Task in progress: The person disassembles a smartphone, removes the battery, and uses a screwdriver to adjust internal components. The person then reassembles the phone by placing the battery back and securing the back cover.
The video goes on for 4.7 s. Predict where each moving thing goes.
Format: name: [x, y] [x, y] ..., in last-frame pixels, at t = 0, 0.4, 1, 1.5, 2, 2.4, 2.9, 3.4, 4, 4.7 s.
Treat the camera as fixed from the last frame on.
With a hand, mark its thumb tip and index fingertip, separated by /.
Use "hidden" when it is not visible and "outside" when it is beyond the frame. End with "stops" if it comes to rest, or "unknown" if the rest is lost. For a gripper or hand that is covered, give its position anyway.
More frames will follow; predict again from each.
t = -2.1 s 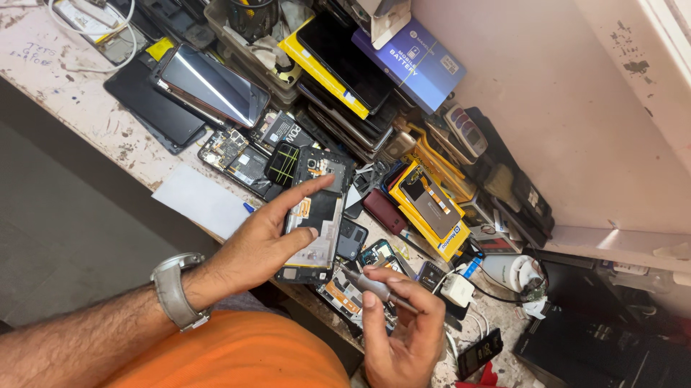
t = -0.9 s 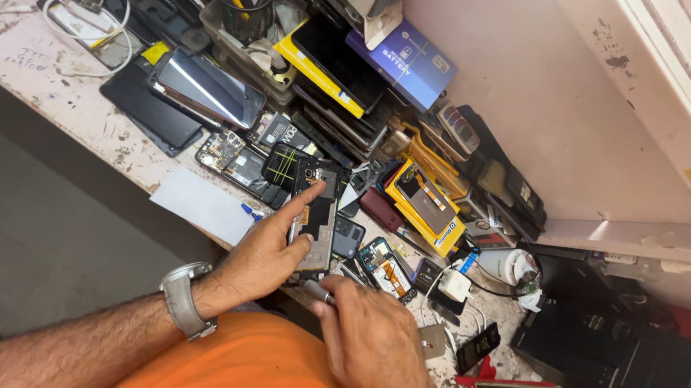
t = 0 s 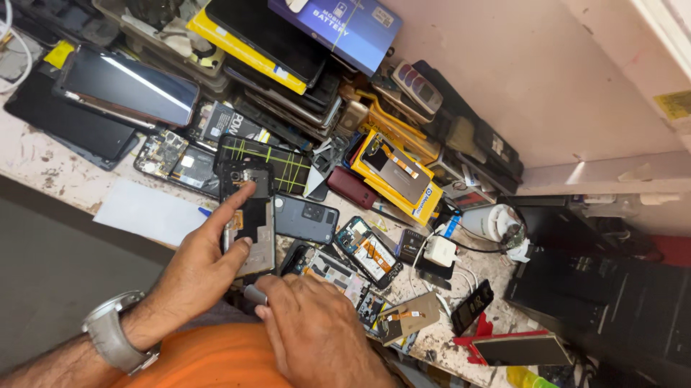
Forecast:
opened black smartphone with exposed battery: [248, 226] [236, 221] [219, 223] [256, 234] [272, 249] [273, 251] [268, 252] [262, 256] [262, 256] [254, 248]
silver precision screwdriver: [257, 295] [252, 284] [333, 239] [338, 253] [339, 260] [336, 266] [324, 270] [296, 241] [289, 242] [278, 236]
left hand: [247, 242]/[254, 183] [238, 231]/[241, 172] [221, 236]/[234, 202] [267, 238]/[280, 227] [283, 253]/[287, 252] [282, 253]/[287, 250] [282, 255]/[289, 246] [270, 263]/[285, 238] [267, 265]/[283, 238] [259, 258]/[278, 230]
right hand: [253, 307]/[269, 286] [253, 293]/[258, 275] [330, 240]/[333, 235] [342, 259]/[344, 245] [343, 262]/[345, 249] [339, 270]/[341, 260] [329, 278]/[334, 268] [302, 253]/[308, 242] [284, 251]/[293, 229] [278, 251]/[289, 229]

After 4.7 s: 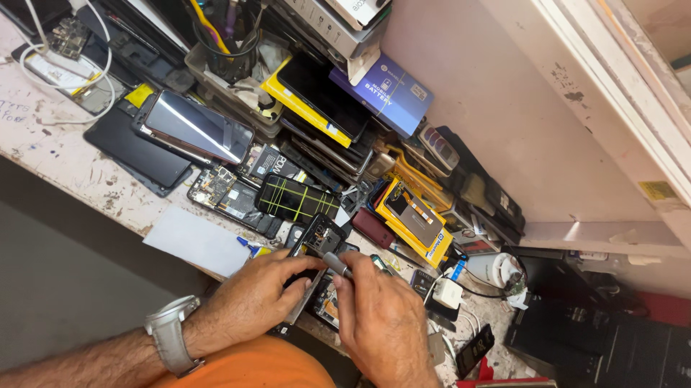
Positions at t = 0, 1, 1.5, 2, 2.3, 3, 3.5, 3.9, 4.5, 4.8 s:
opened black smartphone with exposed battery: [302, 276] [333, 298] [351, 306] [347, 289] [345, 285] [347, 284] [347, 282] [351, 287] stops
silver precision screwdriver: [337, 265] [398, 321] [411, 328] [413, 321] [412, 321] [409, 318] [411, 317] [412, 316] [408, 313] [429, 312]
left hand: [307, 285]/[322, 261] [353, 299]/[359, 284] [363, 303]/[365, 301] [356, 289]/[358, 288] [355, 289]/[356, 286] [356, 285]/[360, 283] [355, 285]/[359, 281] [356, 277]/[368, 275] [360, 281]/[374, 277] [358, 296]/[377, 279]
right hand: [337, 278]/[345, 260] [404, 331]/[409, 313] [414, 340]/[419, 322] [416, 329]/[428, 314] [416, 329]/[424, 312] [412, 326]/[419, 308] [415, 325]/[422, 309] [414, 324]/[423, 307] [410, 323]/[422, 306] [427, 320]/[441, 305]

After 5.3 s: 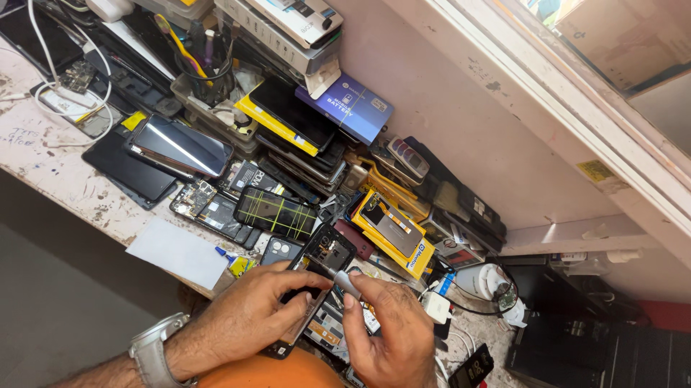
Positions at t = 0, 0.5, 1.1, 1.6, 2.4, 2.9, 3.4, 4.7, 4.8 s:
silver precision screwdriver: [348, 285] [342, 283] [341, 280] [338, 281] [340, 277] [372, 290] [374, 290] [375, 276] [371, 271]
left hand: [309, 299]/[324, 283] [309, 301]/[325, 283] [305, 294]/[320, 281] [303, 293]/[319, 280] [310, 298]/[323, 286] [311, 301]/[326, 299] [312, 302]/[325, 301] [303, 267]/[305, 227] [302, 266]/[312, 240]
right hand: [352, 297]/[356, 277] [347, 298]/[350, 274] [340, 297]/[350, 261] [340, 297]/[349, 268] [342, 289]/[343, 264] [375, 297]/[378, 278] [377, 298]/[381, 277] [379, 288]/[384, 268] [371, 283]/[373, 261]

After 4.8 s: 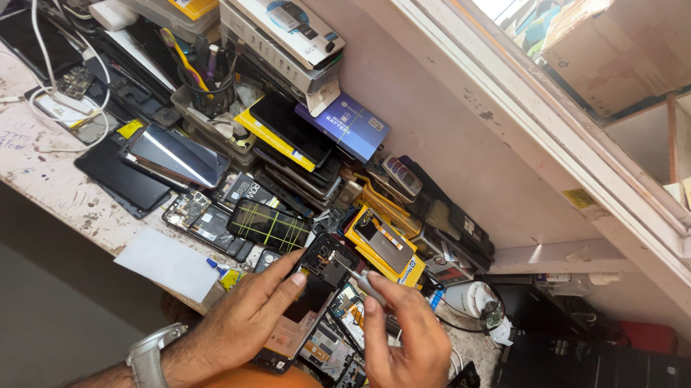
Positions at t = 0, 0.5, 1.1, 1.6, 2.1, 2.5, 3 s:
opened black smartphone with exposed battery: [308, 303] [304, 299] [299, 298] [303, 294] [300, 294] [291, 297] [290, 291]
silver precision screwdriver: [371, 287] [356, 272] [354, 267] [355, 258] [349, 258] [343, 254] [328, 236]
left hand: [302, 279]/[310, 253] [297, 276]/[308, 248] [299, 275]/[306, 242] [299, 275]/[301, 243] [294, 277]/[299, 247] [287, 277]/[291, 246] [289, 273]/[293, 247]
right hand: [371, 299]/[373, 277] [355, 281]/[358, 259] [356, 281]/[367, 256] [354, 269]/[365, 250] [350, 263]/[369, 265] [339, 260]/[353, 247] [336, 249]/[342, 241]

